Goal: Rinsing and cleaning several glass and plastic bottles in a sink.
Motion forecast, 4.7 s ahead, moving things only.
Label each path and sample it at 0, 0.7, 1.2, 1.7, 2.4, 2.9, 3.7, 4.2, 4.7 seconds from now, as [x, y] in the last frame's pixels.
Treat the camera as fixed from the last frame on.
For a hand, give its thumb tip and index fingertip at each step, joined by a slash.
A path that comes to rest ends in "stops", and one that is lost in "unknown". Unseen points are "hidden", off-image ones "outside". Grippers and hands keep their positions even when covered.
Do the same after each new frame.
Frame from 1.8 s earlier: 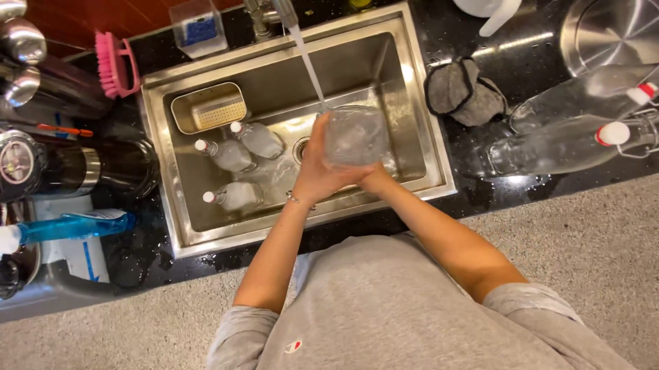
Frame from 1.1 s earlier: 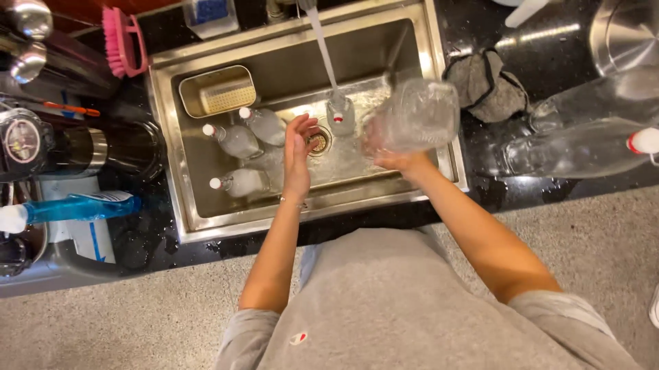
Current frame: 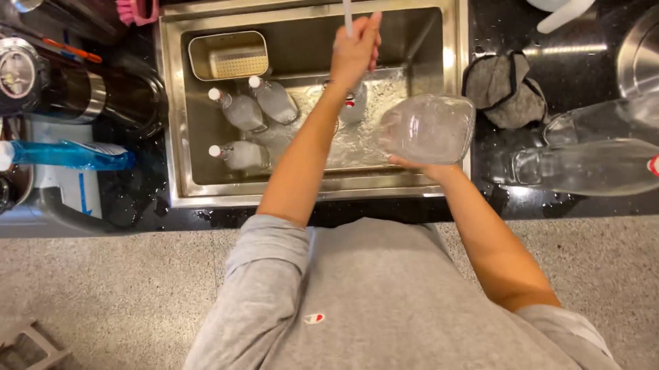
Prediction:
clear glass swing-top bottle: [424, 129] [427, 101] [422, 94] [419, 90] [439, 80] [457, 73] [470, 71] [451, 76] [449, 72]
left hand: [377, 14]/[378, 42] [311, 109]/[325, 116] [312, 105]/[319, 88] [317, 114]/[322, 93] [312, 118]/[324, 107] [323, 124]/[336, 126] [335, 128]/[342, 130] [336, 117]/[352, 117] [321, 111]/[337, 113]
right hand: [384, 146]/[396, 111] [390, 157]/[392, 141] [385, 150]/[391, 113] [384, 143]/[391, 110] [394, 139]/[403, 104] [399, 135]/[429, 67] [399, 136]/[415, 56] [378, 145]/[395, 58] [383, 136]/[394, 56]

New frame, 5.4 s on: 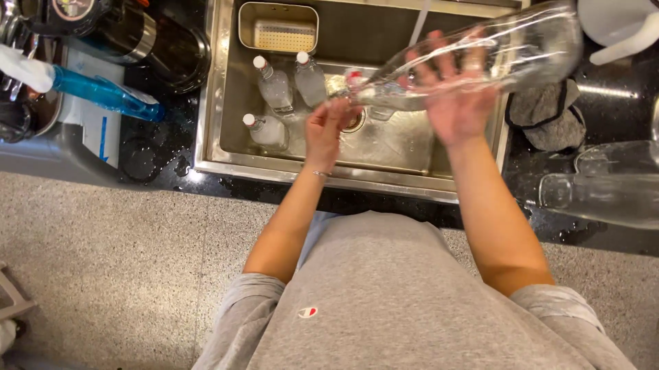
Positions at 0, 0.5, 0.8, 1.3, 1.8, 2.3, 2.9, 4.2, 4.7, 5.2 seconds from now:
clear glass swing-top bottle: [474, 62] [349, 41] [347, 50] [423, 85] [429, 85] [431, 83] [421, 119] [399, 115] [440, 136] [516, 198]
left hand: [336, 105]/[347, 103] [266, 100]/[268, 114] [257, 67]/[261, 76] [418, 9]/outside [436, 11]/outside [442, 9]/outside [327, 105]/[359, 103] [376, 116]/[418, 132] [352, 116]/[392, 114] [454, 129]/[471, 148]
right hand: [496, 90]/[467, 31] outside [413, 5]/[399, 21] [410, 144]/[414, 110] [405, 137]/[423, 105] [403, 136]/[421, 103] [443, 150]/[455, 82] [427, 104]/[405, 71] [463, 175]/[468, 118] [476, 237]/[524, 200]

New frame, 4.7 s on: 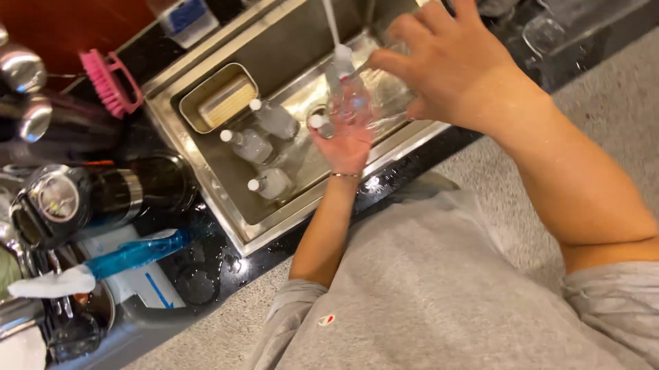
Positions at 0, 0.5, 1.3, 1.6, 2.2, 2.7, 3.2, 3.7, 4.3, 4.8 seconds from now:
clear glass swing-top bottle: [376, 90] [485, 90] outside outside outside hidden hidden hidden hidden hidden
soapy glass swing-top bottle with white cap: [275, 119] [275, 119] [275, 119] [275, 119] [275, 119] [277, 114] [280, 123] [319, 123] [338, 127] [338, 127]
left hand: [310, 122]/[336, 96] [387, 73]/[417, 74] [635, 62]/[610, 43] [584, 78]/[572, 69] [428, 91]/[426, 89] [264, 99]/[234, 101] [280, 112]/[266, 106] [313, 113]/[289, 96] [324, 130]/[327, 96] [285, 116]/[275, 100]
right hand: [422, 108]/[383, 59] [486, 145]/[506, 80] [594, 48]/outside [595, 36]/outside [529, 115]/[526, 119] [331, 121]/[330, 119] [314, 133]/[307, 104] [339, 147]/[312, 105] [355, 150]/[330, 117] [353, 153]/[328, 114]

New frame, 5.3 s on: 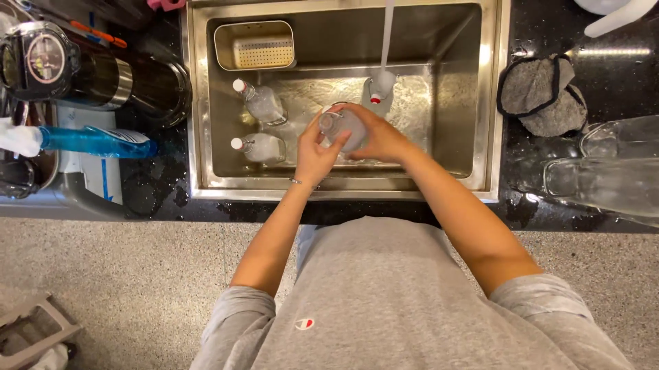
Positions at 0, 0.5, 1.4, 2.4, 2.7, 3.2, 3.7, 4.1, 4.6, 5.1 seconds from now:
clear glass swing-top bottle with red seal: [378, 95] [382, 97] [414, 127] [411, 126] [378, 107] [314, 102] [321, 93] [389, 88] [405, 94] [384, 104]
soapy glass swing-top bottle with white cap: [345, 128] [336, 115] [395, 85] [387, 88] stops
left hand: [348, 134]/[338, 109] [342, 117]/[328, 92] [391, 90]/[385, 70] [353, 128]/[354, 141] [334, 125]/[378, 131] [296, 108]/[280, 88] [350, 127]/[310, 82] [390, 142]/[363, 58] [361, 154]/[351, 120] [360, 149]/[352, 125]
right hand: [350, 160]/[347, 105] [368, 90]/[377, 76] [409, 126]/[416, 113] [406, 114]/[414, 107] [423, 105]/[416, 99] [409, 100]/[390, 98] [374, 128]/[374, 96] [371, 143]/[370, 79] [378, 146]/[381, 89] [360, 152]/[357, 113]

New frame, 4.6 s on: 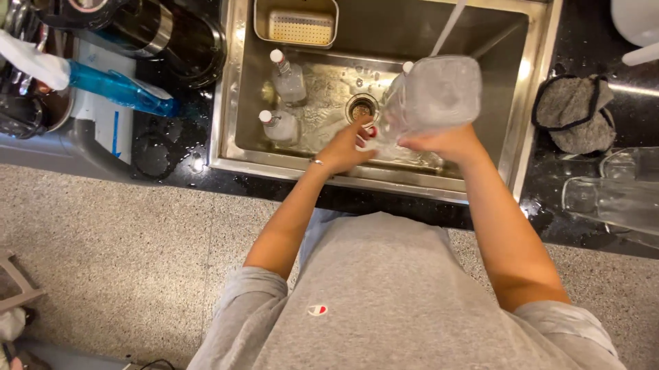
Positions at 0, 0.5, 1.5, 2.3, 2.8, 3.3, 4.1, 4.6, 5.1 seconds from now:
clear glass swing-top bottle with red seal: [430, 98] [405, 106] [389, 104] [368, 104] [380, 97] [394, 85] [406, 82] stops
left hand: [374, 151]/[368, 117] [373, 147]/[369, 121] [371, 148]/[367, 105] [375, 155]/[365, 113] [380, 159]/[374, 118] [330, 98]/[366, 106] [333, 92]/[371, 105] [347, 94]/[375, 108] [350, 95]/[373, 108]
right hand: [400, 142]/[410, 88] [382, 145]/[383, 108] [381, 141]/[385, 89] [369, 144]/[365, 83] [370, 133]/[375, 75] [379, 126]/[387, 71] [385, 132]/[385, 85] [387, 135]/[388, 84] [390, 137]/[392, 82]

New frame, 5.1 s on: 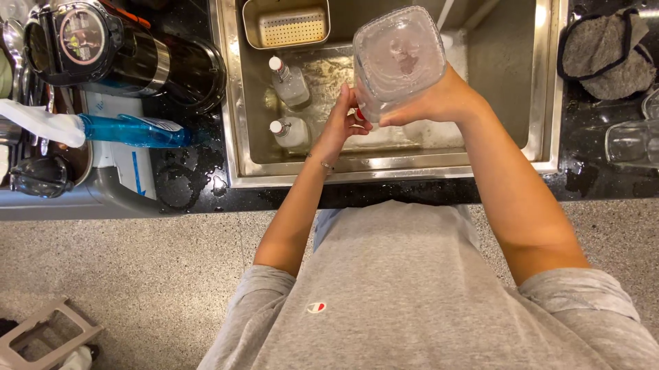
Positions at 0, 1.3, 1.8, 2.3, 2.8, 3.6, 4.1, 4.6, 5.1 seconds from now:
clear glass swing-top bottle with red seal: [397, 62] [407, 58] [413, 59] [364, 166] [343, 148] [336, 85] [407, 68] [413, 69] [410, 75]
soapy glass swing-top bottle with white cap: [433, 56] [433, 56] [433, 56] [433, 56] [433, 56] [410, 75] [457, 109] [476, 117] [473, 113]
left hand: [342, 87]/[368, 96] [347, 80]/[378, 88] [352, 78]/[379, 87] [342, 90]/[362, 101] [289, 66]/[316, 61] [345, 70]/[332, 57] [422, 63]/[419, 39] [427, 67]/[421, 49] [395, 105]/[384, 106]
right hand: [387, 122]/[380, 66] [395, 122]/[394, 54] [398, 125]/[399, 56] [384, 162]/[367, 118] [385, 121]/[390, 71] [404, 68]/[411, 57] [455, 106]/[459, 97] [470, 114]/[474, 102] [468, 108]/[469, 103]

